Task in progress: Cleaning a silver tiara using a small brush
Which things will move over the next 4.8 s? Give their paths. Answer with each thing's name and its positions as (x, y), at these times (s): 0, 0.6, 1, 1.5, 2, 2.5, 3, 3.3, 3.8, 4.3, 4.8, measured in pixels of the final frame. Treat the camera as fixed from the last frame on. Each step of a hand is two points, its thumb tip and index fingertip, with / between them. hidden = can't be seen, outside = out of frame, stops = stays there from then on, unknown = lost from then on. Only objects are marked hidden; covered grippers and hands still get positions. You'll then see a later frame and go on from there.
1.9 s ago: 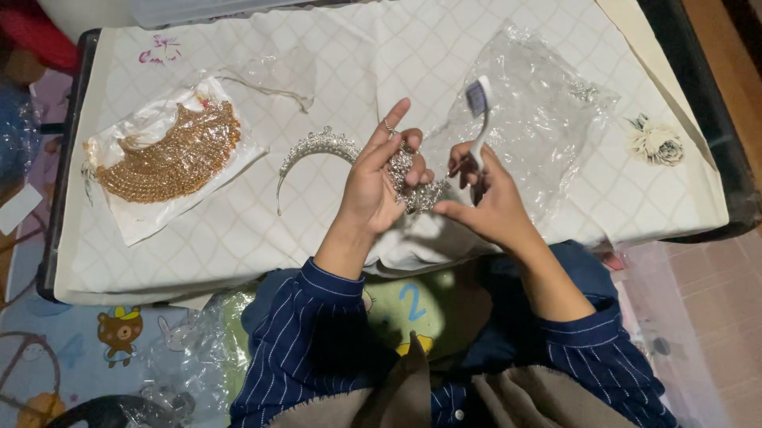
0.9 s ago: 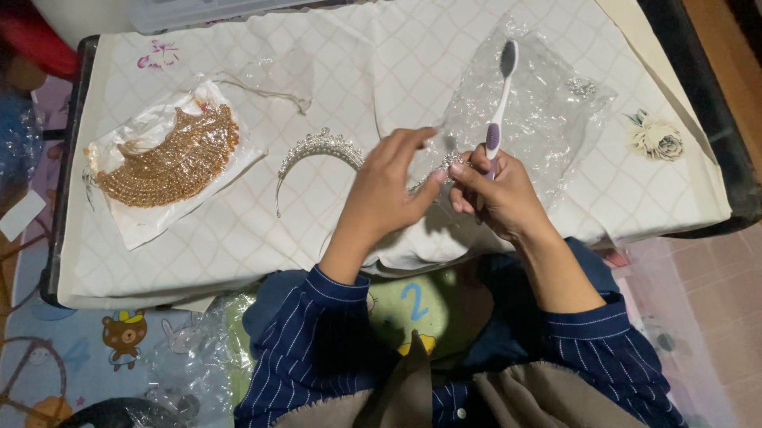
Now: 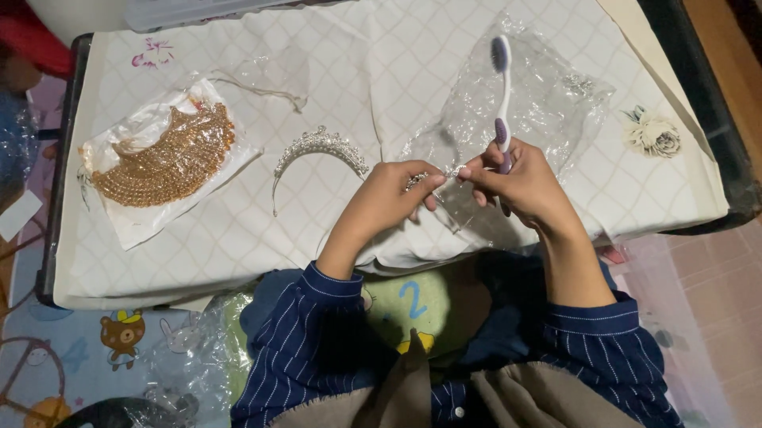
purple and white toothbrush: (502, 115) (508, 114) (523, 106) (518, 108) (520, 105) (524, 103) (539, 100) (541, 102) (527, 118) (551, 109) (547, 104)
silver rhinestone chain jewelry: (419, 181) (426, 194) (430, 204) (432, 187) (433, 210) (423, 211) (417, 208) (414, 205) (415, 207) (421, 210) (423, 212)
left hand: (434, 182)/(443, 182) (449, 184)/(456, 177) (445, 183)/(457, 175) (453, 186)/(453, 186) (446, 171)/(460, 186) (444, 176)/(460, 165) (436, 173)/(461, 168) (431, 164)/(455, 149) (433, 165)/(457, 151) (440, 176)/(466, 156) (442, 175)/(468, 159)
right hand: (468, 175)/(500, 165) (470, 170)/(501, 157) (477, 160)/(513, 156) (481, 156)/(511, 154) (478, 162)/(510, 155) (480, 152)/(515, 153) (494, 137)/(523, 144) (510, 123)/(524, 145) (467, 163)/(512, 172) (489, 147)/(527, 158) (490, 140)/(524, 154)

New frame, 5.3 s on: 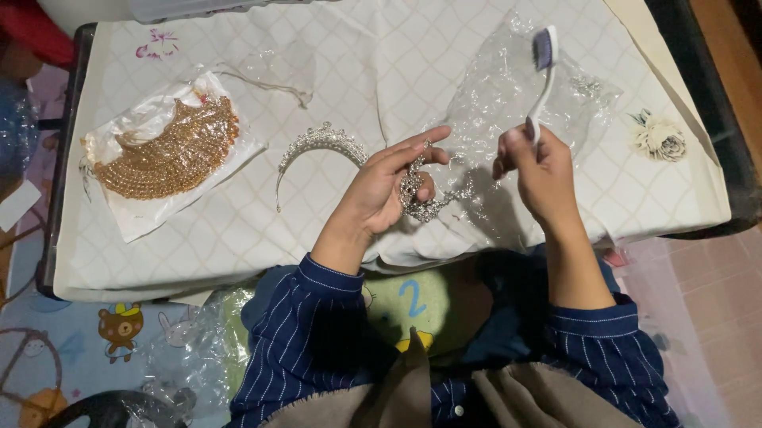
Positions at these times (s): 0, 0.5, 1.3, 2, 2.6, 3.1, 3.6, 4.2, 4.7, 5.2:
purple and white toothbrush: (535, 114) (535, 113) (524, 122) (497, 156) (507, 137) (507, 140) (482, 155) (494, 134) (500, 145) (503, 149)
silver rhinestone chain jewelry: (416, 194) (420, 207) (417, 203) (418, 203) (418, 210) (418, 206) (420, 212) (420, 212) (414, 203) (413, 204)
left hand: (418, 145)/(441, 126) (438, 169)/(464, 153) (433, 164)/(457, 146) (437, 166)/(455, 128) (442, 172)/(450, 114) (438, 165)/(447, 120) (445, 177)/(449, 161) (444, 179)/(471, 158) (434, 164)/(455, 138) (432, 165)/(446, 136)
right hand: (511, 132)/(509, 155) (486, 159)/(526, 169) (549, 118)/(522, 165) (495, 151)/(521, 175) (509, 133)/(529, 164) (515, 130)/(521, 170) (463, 178)/(460, 174) (486, 147)/(480, 144) (501, 147)/(519, 173) (502, 151)/(521, 174)

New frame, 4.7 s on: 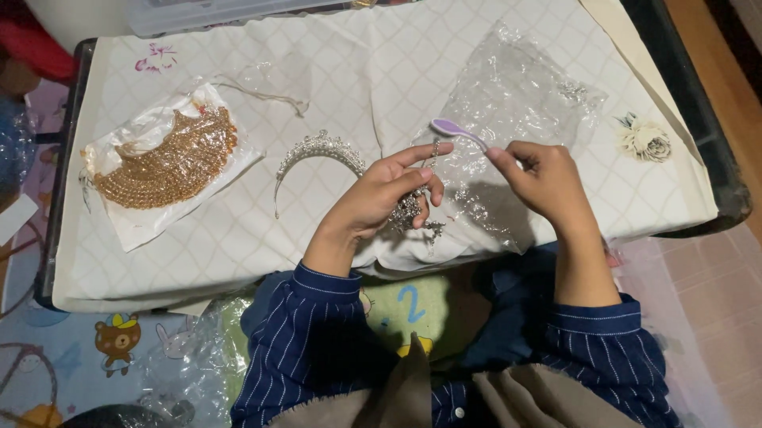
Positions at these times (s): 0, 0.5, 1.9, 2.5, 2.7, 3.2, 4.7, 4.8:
purple and white toothbrush: (491, 152) (494, 156) (490, 158) (501, 150) (490, 164) (491, 163) (472, 143) (468, 147)
left hand: (426, 171)/(447, 146) (425, 172)/(438, 144) (432, 181)/(453, 148) (436, 185)/(456, 147) (435, 184)/(457, 147) (435, 183)/(455, 140) (430, 181)/(446, 138) (432, 189)/(447, 138)
right hand: (492, 154)/(509, 178) (492, 157)/(512, 180) (490, 160)/(508, 177) (498, 153)/(519, 173) (488, 166)/(513, 182) (487, 165)/(511, 178) (456, 158)/(465, 183) (444, 169)/(452, 186)

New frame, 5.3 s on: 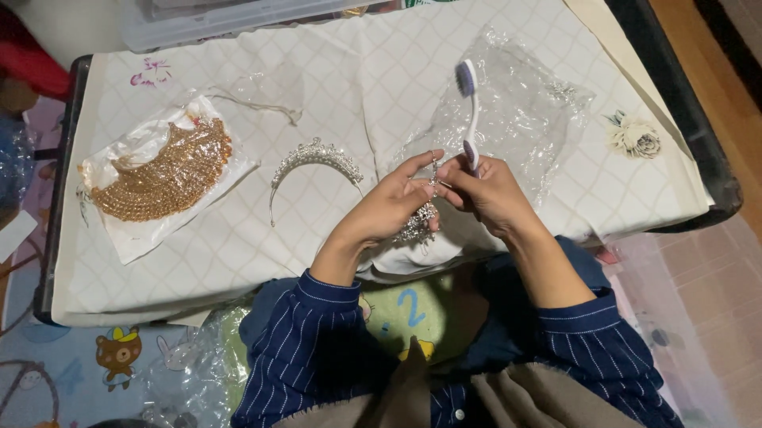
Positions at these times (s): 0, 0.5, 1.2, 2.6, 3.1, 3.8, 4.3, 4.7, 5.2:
purple and white toothbrush: (472, 134) (471, 136) (476, 173) (471, 179) (483, 166) (487, 161) (484, 172) (510, 147) (493, 148)
silver rhinestone chain jewelry: (418, 218) (415, 230) (407, 191) (413, 204) (416, 201) (417, 201) (417, 202) (422, 204) (439, 214)
left hand: (430, 190)/(442, 151) (439, 188)/(438, 198) (409, 167)/(413, 142) (420, 180)/(432, 141) (418, 180)/(425, 140) (420, 180)/(430, 140) (420, 181)/(430, 140) (427, 187)/(439, 146) (451, 207)/(458, 162)
right hand: (440, 172)/(446, 177) (444, 173)/(447, 174) (480, 176)/(489, 188) (474, 181)/(485, 193) (486, 171)/(500, 186) (489, 165)/(502, 182) (486, 173)/(499, 188) (502, 159)/(490, 181) (458, 181)/(467, 192)

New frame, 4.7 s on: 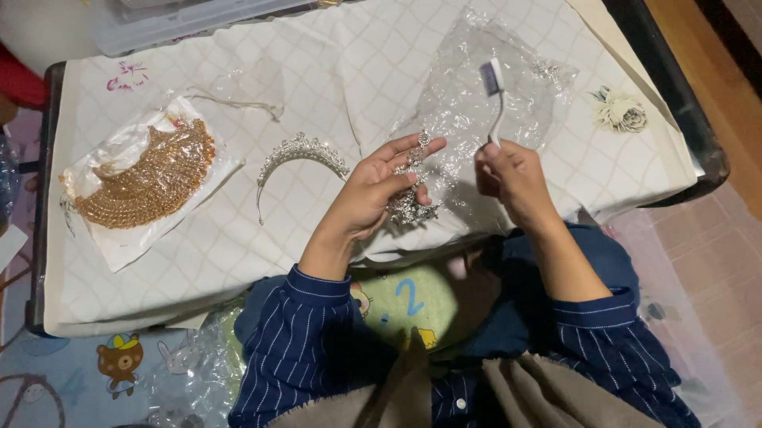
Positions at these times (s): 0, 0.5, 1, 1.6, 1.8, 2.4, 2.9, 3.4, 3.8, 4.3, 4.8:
purple and white toothbrush: (494, 131) (477, 134) (487, 130) (436, 172) (434, 171) (434, 172) (454, 155) (435, 173) (450, 156) (439, 164) (442, 157)
silver rhinestone chain jewelry: (408, 195) (427, 204) (433, 194) (403, 169) (406, 170) (403, 167) (404, 165) (406, 170) (399, 162) stops
left hand: (412, 177)/(422, 135) (438, 196)/(442, 150) (439, 191)/(444, 178) (403, 159)/(403, 134) (406, 161)/(407, 138) (401, 160)/(399, 123) (404, 161)/(405, 129) (407, 164)/(409, 129) (391, 154)/(398, 127) (382, 144)/(385, 134) (374, 143)/(388, 129)
right hand: (487, 144)/(477, 167) (444, 170)/(454, 180) (448, 159)/(455, 172) (445, 181)/(445, 182) (442, 180)/(446, 180) (442, 182)/(445, 180) (465, 162)/(465, 166) (447, 180)/(447, 179) (461, 164)/(460, 165) (449, 172)/(449, 172) (451, 167)/(454, 164)

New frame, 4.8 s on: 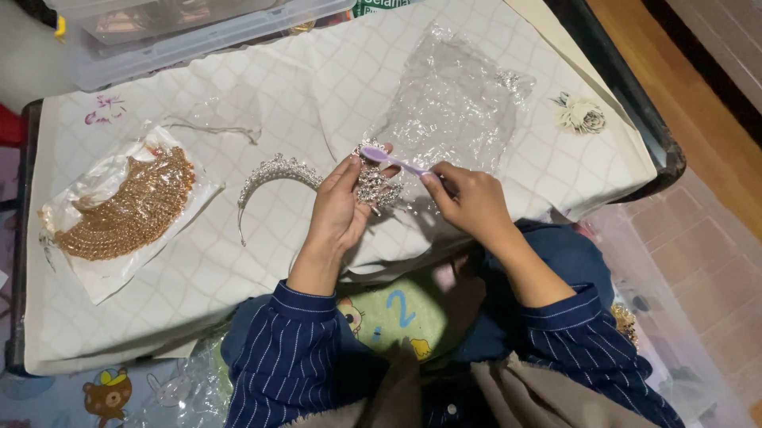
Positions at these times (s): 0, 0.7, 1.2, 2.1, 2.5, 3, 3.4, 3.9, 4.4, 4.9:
left hand: (352, 162)/(366, 148) (365, 169)/(372, 142) (374, 169)/(381, 141) (341, 150)/(376, 134) (341, 149)/(378, 135) (335, 156)/(370, 140) (331, 151)/(372, 137) (336, 153)/(377, 138) stops

